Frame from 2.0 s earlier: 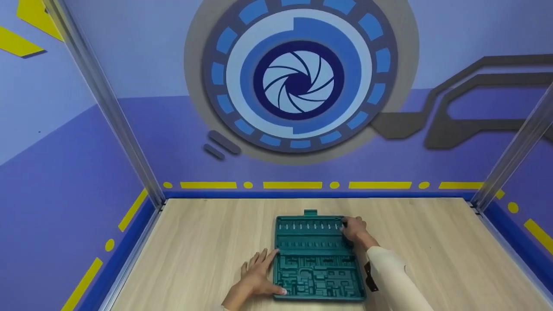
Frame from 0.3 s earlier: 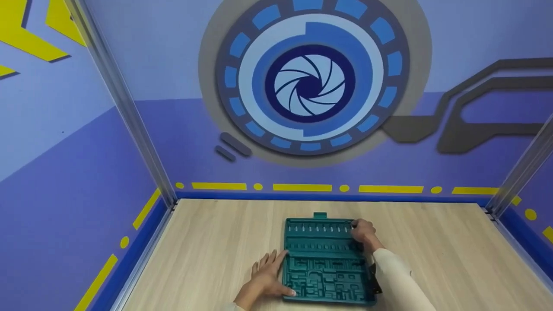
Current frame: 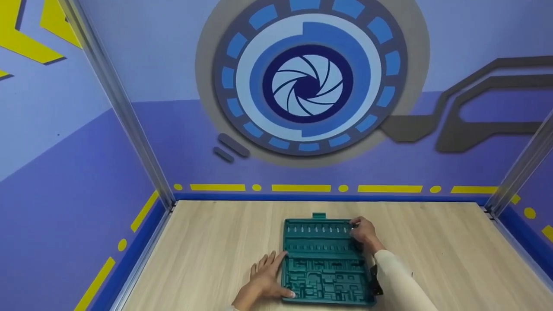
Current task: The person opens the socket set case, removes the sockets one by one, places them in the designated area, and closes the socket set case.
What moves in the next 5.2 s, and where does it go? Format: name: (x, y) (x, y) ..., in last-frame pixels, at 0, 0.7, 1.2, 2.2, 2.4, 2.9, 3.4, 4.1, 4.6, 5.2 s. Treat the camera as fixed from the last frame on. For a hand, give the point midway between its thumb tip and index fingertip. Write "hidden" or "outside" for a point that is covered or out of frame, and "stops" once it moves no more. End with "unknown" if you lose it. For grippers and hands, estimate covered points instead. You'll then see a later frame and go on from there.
small silver bit socket: (352, 229) (352, 229) (355, 231) (395, 234) (406, 242) (410, 257) (406, 263) (399, 262) stops

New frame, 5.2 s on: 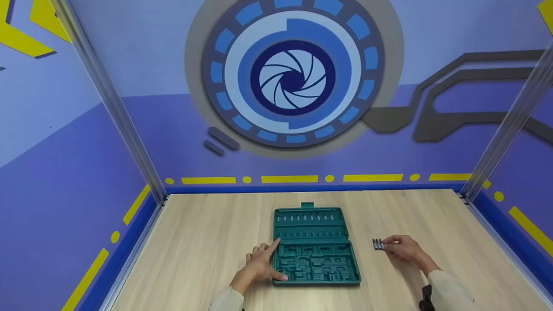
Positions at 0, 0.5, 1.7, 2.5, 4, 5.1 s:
small silver bit socket: (332, 217) (332, 217) (332, 217) (332, 216) (332, 217) (357, 223)
right hand: (387, 248) (384, 249) (359, 217) (333, 221) (334, 221) (358, 222)

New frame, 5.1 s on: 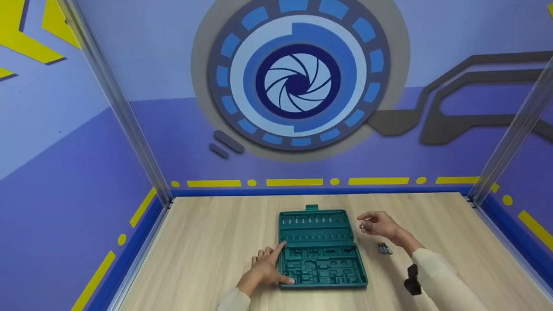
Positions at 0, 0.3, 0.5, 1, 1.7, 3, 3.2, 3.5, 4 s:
small silver bit socket: (363, 226) (384, 234) (398, 238) (409, 243) (397, 247) (392, 249) stops
right hand: (364, 225) (384, 233) (398, 236) (411, 246) (401, 253) stops

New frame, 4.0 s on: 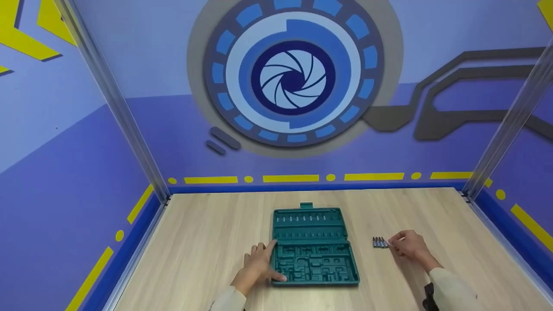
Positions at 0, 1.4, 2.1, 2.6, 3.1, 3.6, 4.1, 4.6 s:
small silver bit socket: (324, 218) (324, 216) (324, 216) (325, 216) (322, 215) (351, 209) (386, 227) (397, 234)
right hand: (394, 244) (327, 220) (328, 222) (327, 220) (326, 217) (353, 212) (387, 227) (398, 236)

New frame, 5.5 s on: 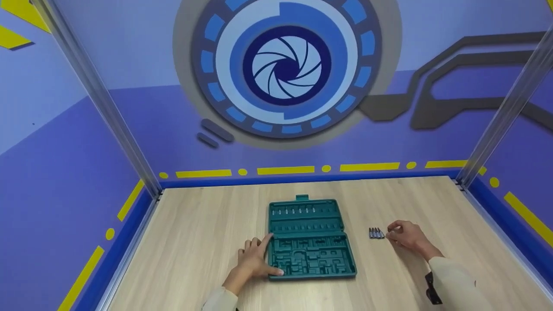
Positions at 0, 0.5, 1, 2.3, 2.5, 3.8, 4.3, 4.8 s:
right hand: (392, 235) (389, 234) (389, 236) (389, 231) (375, 220) (316, 211) stops

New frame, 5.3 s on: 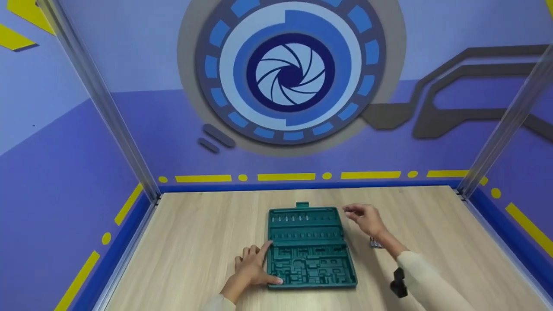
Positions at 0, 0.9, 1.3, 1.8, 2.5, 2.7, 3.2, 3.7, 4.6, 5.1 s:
small silver bit socket: (347, 212) (395, 237) (394, 241) stops
right hand: (348, 213) (396, 242) (397, 245) (394, 245) (395, 247) (394, 248) (394, 245) (372, 223) (310, 220) (311, 221)

